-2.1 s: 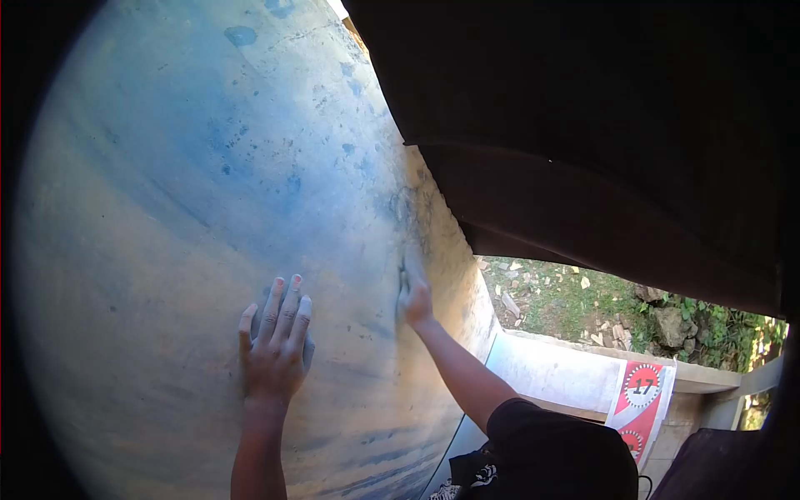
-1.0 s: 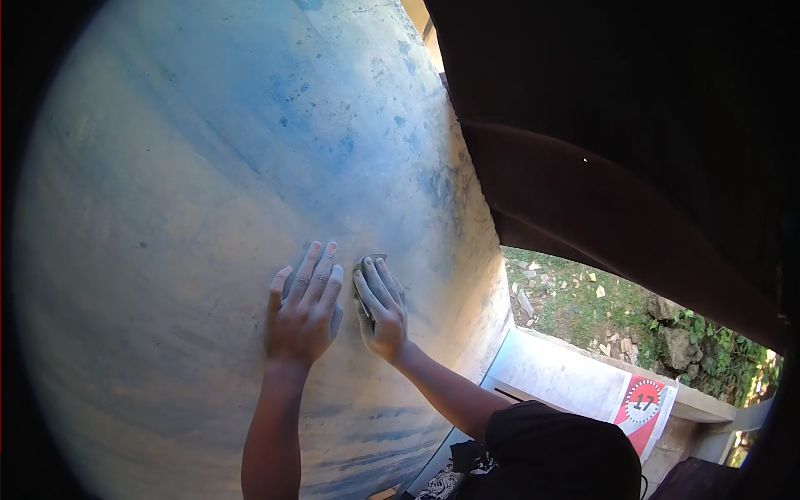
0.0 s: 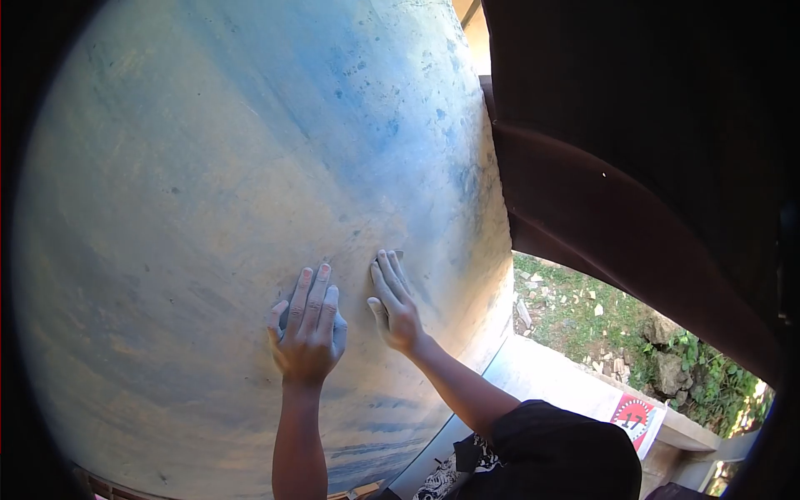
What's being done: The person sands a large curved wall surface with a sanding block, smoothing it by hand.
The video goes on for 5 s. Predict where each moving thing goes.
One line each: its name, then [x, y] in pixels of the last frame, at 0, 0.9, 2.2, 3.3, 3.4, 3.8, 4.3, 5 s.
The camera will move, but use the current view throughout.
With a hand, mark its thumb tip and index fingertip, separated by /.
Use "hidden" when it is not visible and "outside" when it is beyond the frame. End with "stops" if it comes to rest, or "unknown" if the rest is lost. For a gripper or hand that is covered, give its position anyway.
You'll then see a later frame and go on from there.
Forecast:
small folded sandpaper pad: [386, 265] [440, 243] [386, 271] [406, 256] [444, 238] [427, 222] [416, 247] [451, 232]
left hand: [325, 310]/[332, 293] [327, 320]/[318, 288] [340, 319]/[338, 292] [341, 306]/[352, 271] stops
right hand: [378, 289]/[382, 258] [442, 233]/[451, 216] [379, 295]/[373, 268] [408, 271]/[408, 246] [442, 246]/[447, 223] [417, 241]/[419, 216] [412, 272]/[409, 251] [442, 236]/[449, 220]

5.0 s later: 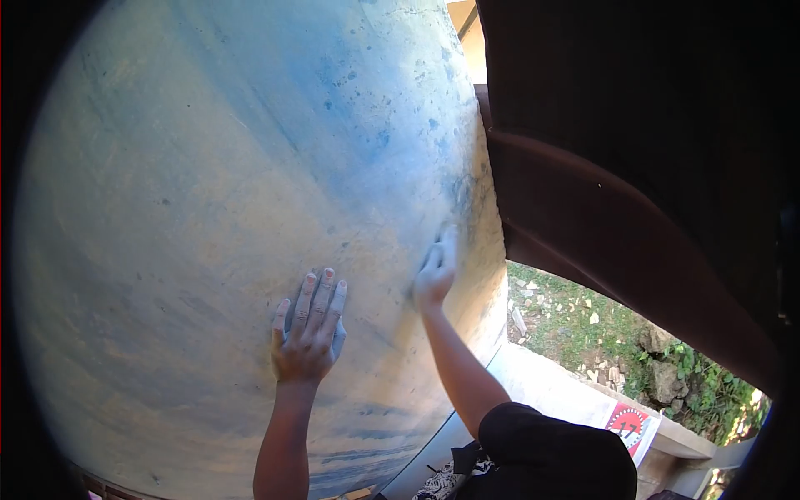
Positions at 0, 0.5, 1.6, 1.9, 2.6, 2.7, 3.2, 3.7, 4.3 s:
small folded sandpaper pad: [442, 242] [457, 240] [428, 273] [382, 308] [448, 292] [431, 290] [441, 299] [446, 309] [441, 307]
left hand: [330, 318]/[340, 286] [329, 320]/[338, 289] [312, 328]/[316, 296] [311, 329]/[316, 298] [328, 338]/[339, 311] [332, 342]/[343, 315] [344, 345]/[353, 315] [355, 341]/[366, 314] [362, 346]/[372, 321]
right hand: [434, 246]/[441, 230] [447, 242]/[454, 228] [417, 287]/[424, 267] [386, 324]/[379, 304] [436, 302]/[441, 291] [422, 299]/[431, 287] [428, 311]/[438, 299] [433, 320]/[440, 311] [430, 322]/[439, 310]

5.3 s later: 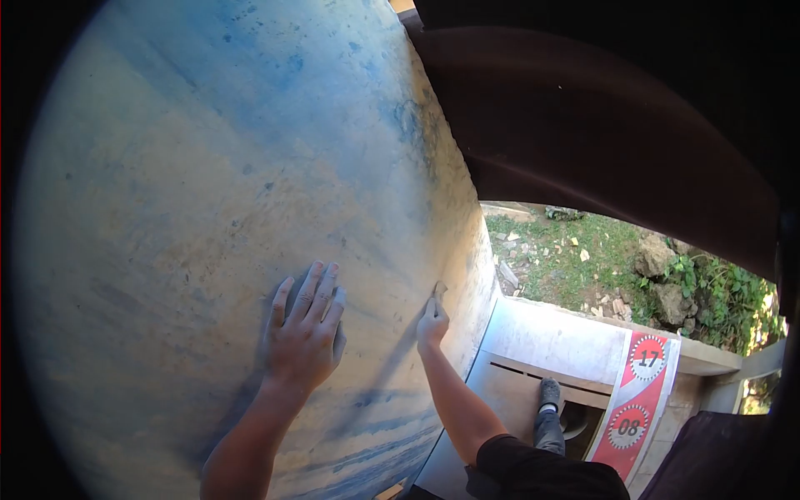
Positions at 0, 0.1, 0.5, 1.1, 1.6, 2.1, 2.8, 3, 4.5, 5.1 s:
small folded sandpaper pad: [439, 291] [420, 275] [424, 265] [432, 278] [409, 263] [370, 287] [407, 319] [339, 292] [414, 301] [271, 221]
left hand: [333, 325]/[336, 293] [333, 324]/[336, 294] [278, 355]/[284, 321] [284, 361]/[288, 327] unknown
right hand: [429, 296]/[435, 285] [408, 288]/[413, 276] [415, 279]/[422, 265] [424, 284]/[426, 279] [403, 282]/[409, 266] [367, 303]/[367, 280] [391, 327]/[397, 314] [333, 323]/[337, 298] [401, 315]/[411, 304] [251, 267]/[242, 224]

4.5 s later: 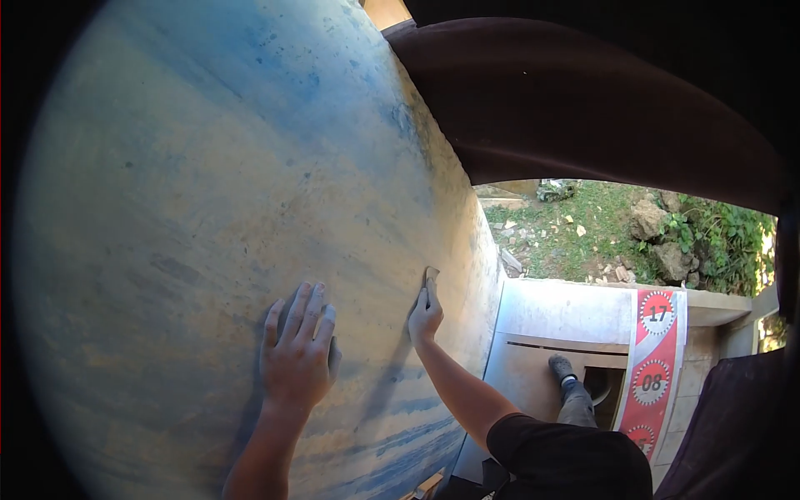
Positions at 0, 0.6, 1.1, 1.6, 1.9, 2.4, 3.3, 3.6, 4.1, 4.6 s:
small folded sandpaper pad: [430, 278] [310, 204] [365, 137] [382, 126] [265, 149] [238, 141] [337, 75] [312, 121] [297, 130] [309, 150]
left hand: [329, 342]/[329, 313] [263, 281]/[263, 241] [246, 244]/[243, 196] [245, 243]/[243, 197] [244, 245]/[242, 201] [239, 239]/[233, 197] [219, 199]/[218, 147] [217, 200]/[215, 148] [217, 200]/[215, 154] [218, 200]/[215, 157]
right hand: [420, 291]/[427, 281] [296, 243]/[286, 207] [356, 150]/[358, 126] [379, 140]/[373, 117] [285, 189]/[251, 158] [267, 165]/[239, 137] [330, 93]/[325, 74] [322, 143]/[298, 126] [315, 155]/[291, 132] [324, 171]/[300, 153]

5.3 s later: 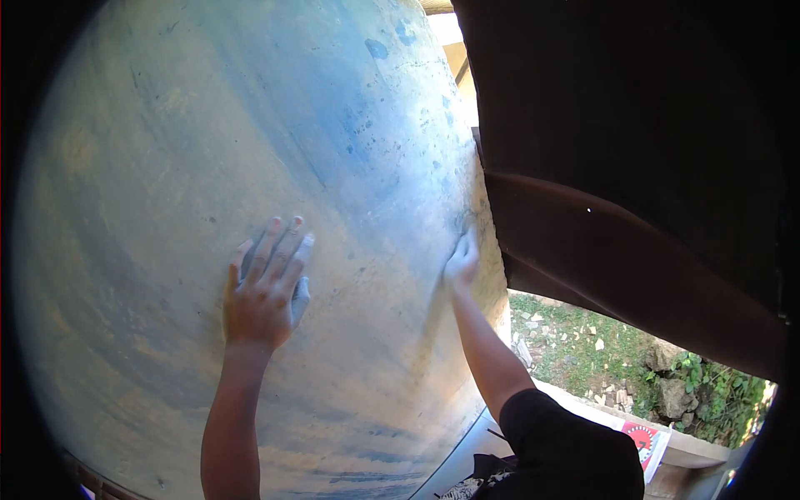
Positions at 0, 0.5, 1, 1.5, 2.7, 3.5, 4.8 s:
small folded sandpaper pad: [466, 232] [447, 267] [406, 248] [374, 210] [400, 172] [357, 184] [300, 207]
left hand: [296, 279]/[306, 241] [332, 286]/[341, 250] [313, 287]/[325, 253] [282, 276]/[286, 235] [281, 276]/[286, 241] [285, 281]/[288, 246] [248, 306]/[246, 271]
right hand: [460, 236]/[470, 220] [440, 273]/[449, 255] [402, 268]/[401, 246] [380, 232]/[371, 209] [399, 197]/[392, 174] [361, 219]/[355, 189] [316, 231]/[297, 210]

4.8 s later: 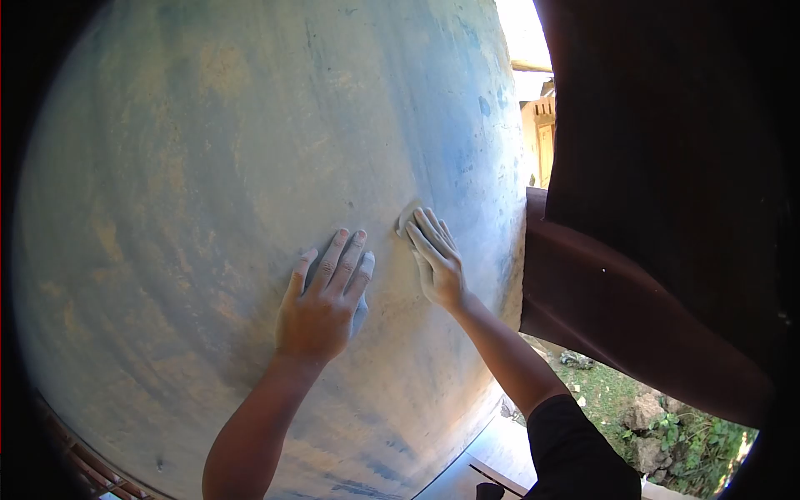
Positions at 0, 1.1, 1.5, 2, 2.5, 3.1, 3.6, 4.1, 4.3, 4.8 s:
small folded sandpaper pad: [412, 219] [439, 198] [473, 187] [492, 174] [495, 185] [496, 158] [498, 159] [497, 149] [447, 151] [459, 151]
right hand: [421, 243]/[412, 220] [436, 222]/[436, 196] [464, 207]/[459, 195] [489, 186]/[485, 176] [492, 202]/[491, 191] [485, 172]/[485, 160] [492, 175]/[492, 159] [495, 164]/[493, 151] [442, 177]/[441, 154] [456, 176]/[452, 161]

